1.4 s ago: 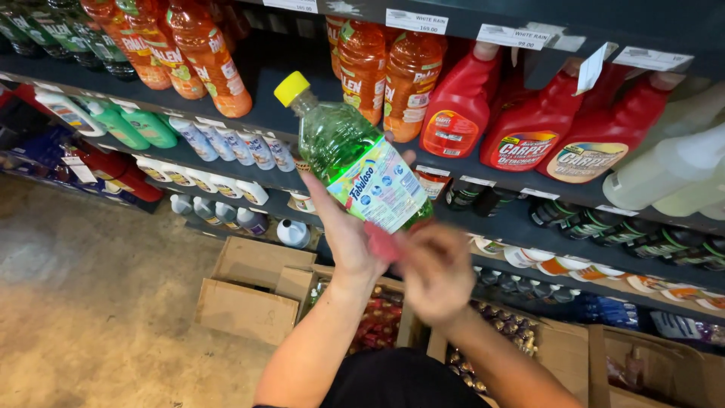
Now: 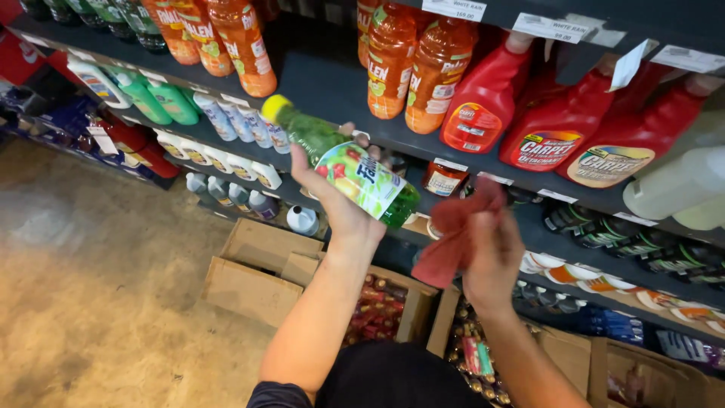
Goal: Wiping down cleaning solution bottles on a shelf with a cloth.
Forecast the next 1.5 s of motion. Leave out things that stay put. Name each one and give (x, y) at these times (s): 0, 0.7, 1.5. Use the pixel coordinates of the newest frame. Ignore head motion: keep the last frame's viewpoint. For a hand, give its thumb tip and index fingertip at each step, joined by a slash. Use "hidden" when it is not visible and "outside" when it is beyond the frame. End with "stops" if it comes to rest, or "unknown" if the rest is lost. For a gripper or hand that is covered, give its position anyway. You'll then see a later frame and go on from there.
green Fabuloso bottle: (347, 168) (364, 181) (364, 184)
red cloth: (455, 231) (396, 258) (428, 278)
left hand: (288, 149)/(347, 136) (302, 151)/(360, 151) (304, 167)/(368, 137)
right hand: (461, 221)/(450, 208) (422, 249)/(413, 232) (457, 245)/(463, 235)

